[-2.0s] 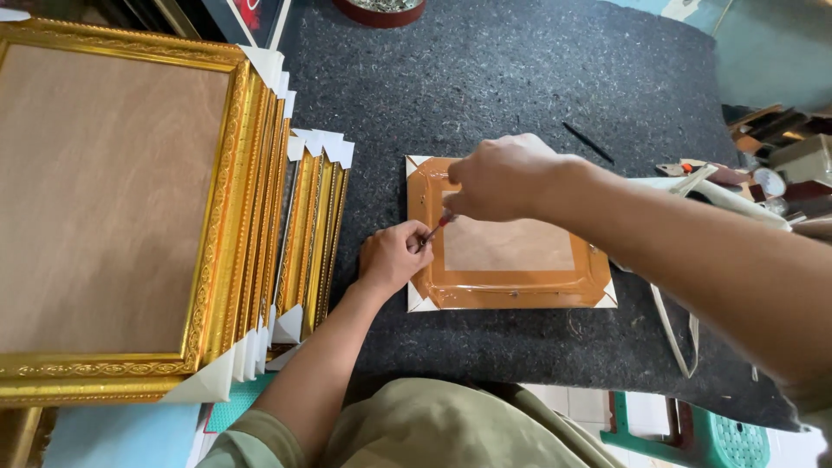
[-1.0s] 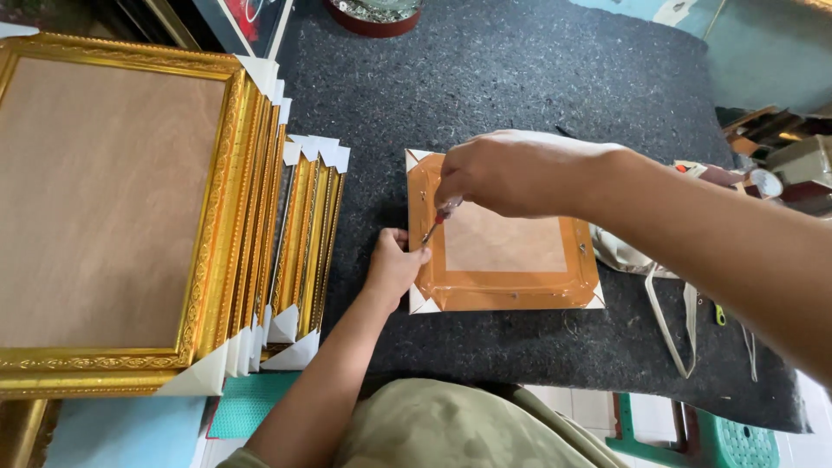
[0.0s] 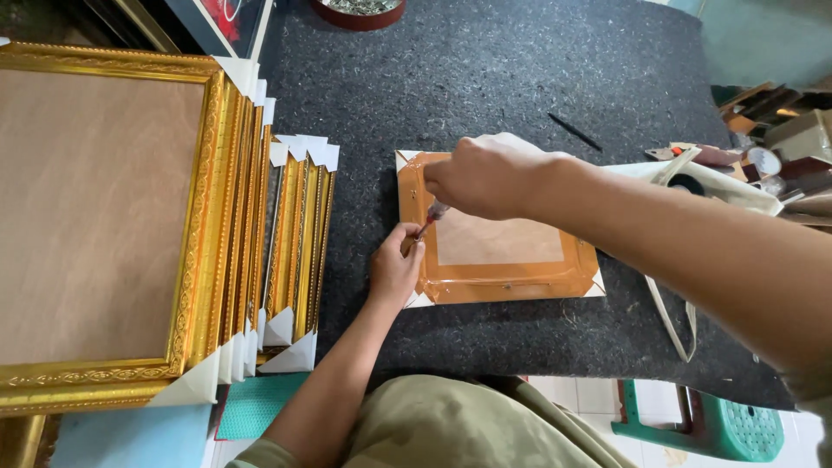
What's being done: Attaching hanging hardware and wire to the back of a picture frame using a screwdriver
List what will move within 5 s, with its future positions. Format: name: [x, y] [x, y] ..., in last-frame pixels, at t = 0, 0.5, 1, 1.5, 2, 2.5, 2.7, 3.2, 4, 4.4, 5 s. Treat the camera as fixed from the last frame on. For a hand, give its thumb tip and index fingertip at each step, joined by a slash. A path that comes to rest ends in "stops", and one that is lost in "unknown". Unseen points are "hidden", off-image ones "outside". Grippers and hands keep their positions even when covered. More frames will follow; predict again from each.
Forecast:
left hand: [421, 244]/[423, 234] [420, 245]/[423, 235] [420, 244]/[396, 211] [422, 242]/[402, 210] [426, 240]/[404, 209] [424, 241]/[408, 216] [424, 241]/[408, 215] [422, 242]/[413, 227] stops
right hand: [437, 186]/[453, 188] [429, 184]/[456, 194] [436, 189]/[450, 193] [442, 203]/[429, 205] [450, 221]/[451, 203] [431, 203]/[431, 205] [423, 179]/[439, 190] [418, 173]/[425, 178] [420, 197]/[431, 175] [424, 176]/[437, 192] [423, 187]/[441, 192]

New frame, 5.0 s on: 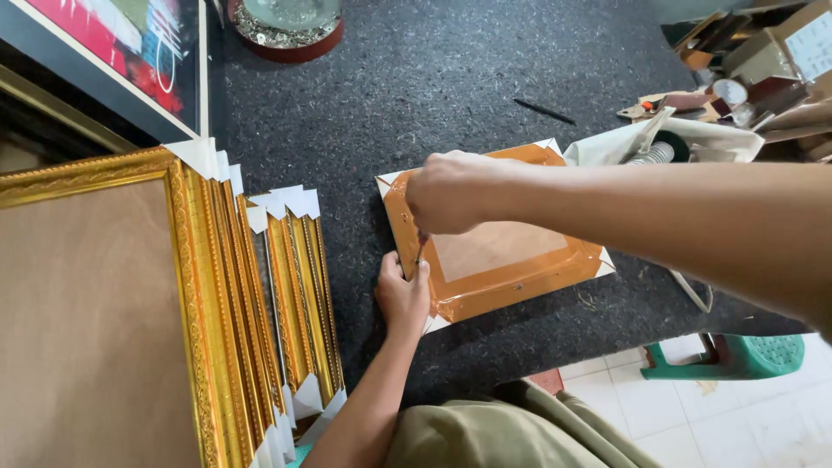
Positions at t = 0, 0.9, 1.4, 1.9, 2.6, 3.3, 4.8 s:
screwdriver with clear and red handle: [422, 238] [648, 265] [646, 257] stops
length of white hanging cord: [753, 256] [753, 256] [753, 256] [792, 222] [792, 241] [603, 238] [510, 249]
left hand: [423, 264]/[408, 257] [491, 254]/[471, 215] [663, 226]/[645, 194] [814, 221]/[799, 232] [738, 254]/[734, 266] [553, 236]/[544, 226] [419, 264]/[420, 248]
right hand: [414, 222]/[432, 218] [684, 285]/[674, 260] [765, 231]/[756, 221] outside/[831, 252] outside [558, 243]/[542, 264] [439, 233]/[437, 240]

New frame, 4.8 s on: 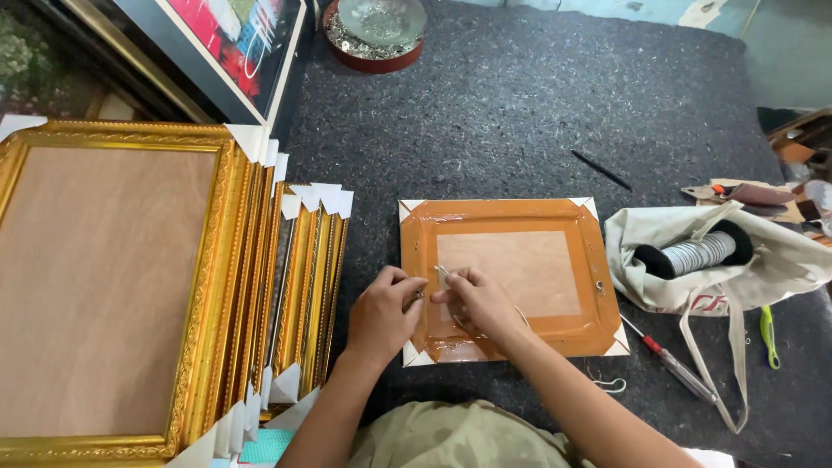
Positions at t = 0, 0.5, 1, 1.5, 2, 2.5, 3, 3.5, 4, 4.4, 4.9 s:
length of white hanging cord: [517, 312] [458, 338] [524, 325] [522, 321] [516, 311] stops
left hand: [419, 302]/[425, 286] [419, 298]/[420, 294] [420, 302]/[422, 296] [419, 301]/[422, 293] [416, 299]/[422, 290] [417, 303]/[415, 300] [406, 306]/[406, 294] [413, 300]/[415, 293] [418, 300]/[421, 286] [427, 297]/[430, 291] [429, 301]/[418, 289]
right hand: [447, 276]/[445, 282] [445, 288]/[444, 291] [440, 301]/[443, 298] [433, 301]/[437, 301] [428, 302]/[431, 304] [426, 304]/[429, 301] [435, 293]/[439, 289] [431, 300]/[434, 295] [433, 298]/[439, 293] [434, 295]/[434, 290] [438, 296]/[441, 290]

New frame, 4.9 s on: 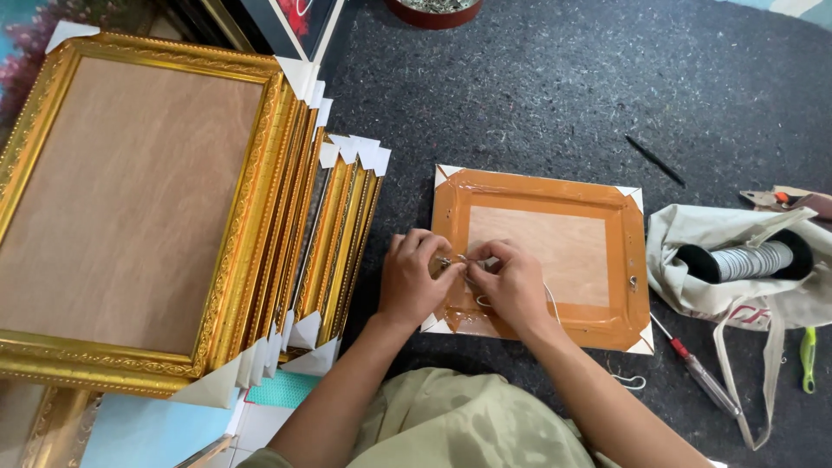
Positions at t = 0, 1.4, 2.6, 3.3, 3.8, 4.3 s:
length of white hanging cord: [547, 294] [543, 288] [547, 282] [420, 247] [516, 297] [555, 348]
left hand: [458, 268]/[448, 255] [442, 266]/[445, 255] [415, 260]/[417, 252] [426, 253]/[403, 233] [478, 252]/[469, 251] [567, 316]/[537, 289]
right hand: [467, 265]/[470, 260] [461, 268]/[465, 261] [458, 270]/[459, 257] [431, 251]/[430, 245] [537, 286]/[539, 269] [584, 373]/[583, 370]

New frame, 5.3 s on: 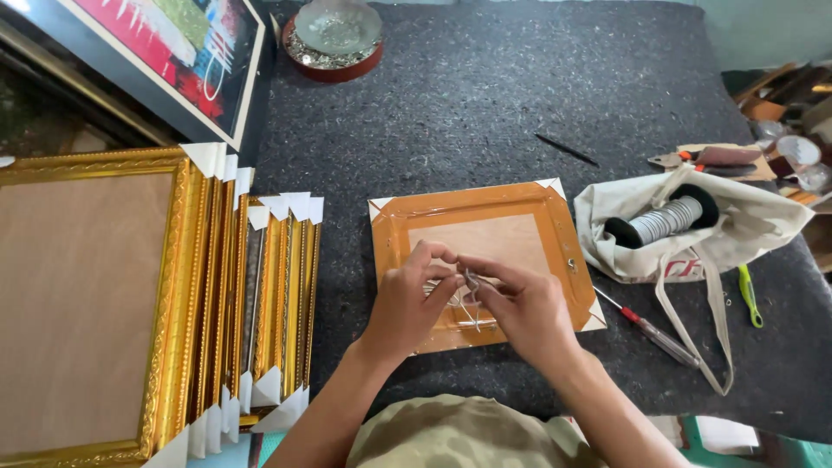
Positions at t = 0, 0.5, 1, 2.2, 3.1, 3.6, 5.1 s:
length of white hanging cord: [465, 304] [441, 270] [580, 249] [482, 279] [500, 272] [496, 273] [489, 274]
left hand: [463, 278]/[456, 258] [420, 316]/[400, 260] [411, 304]/[392, 255] [565, 249]/[568, 244] [583, 266]/[590, 260] [573, 256]/[581, 248] [581, 266]/[576, 262]
right hand: [474, 288]/[461, 261] [494, 247]/[494, 219] [811, 199]/[823, 224] [586, 273]/[588, 259] [586, 267]/[586, 256] stops

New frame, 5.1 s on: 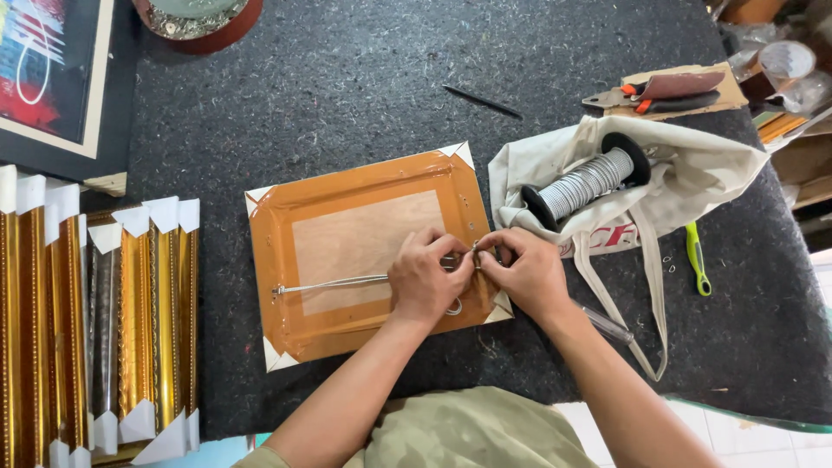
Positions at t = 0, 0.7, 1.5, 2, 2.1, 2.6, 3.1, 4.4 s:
left hand: [471, 258]/[464, 254] [468, 257]/[465, 252] [476, 272]/[473, 261] [442, 233]/[435, 217] [458, 241]/[451, 217] [467, 267]/[468, 242] [464, 263]/[464, 234] [462, 262]/[454, 267]
right hand: [479, 255]/[480, 244] [483, 254]/[477, 241] [505, 225]/[500, 223] [460, 254]/[480, 246] [469, 256]/[479, 243] [481, 259]/[478, 245] [480, 259]/[484, 250] [478, 255]/[484, 257]

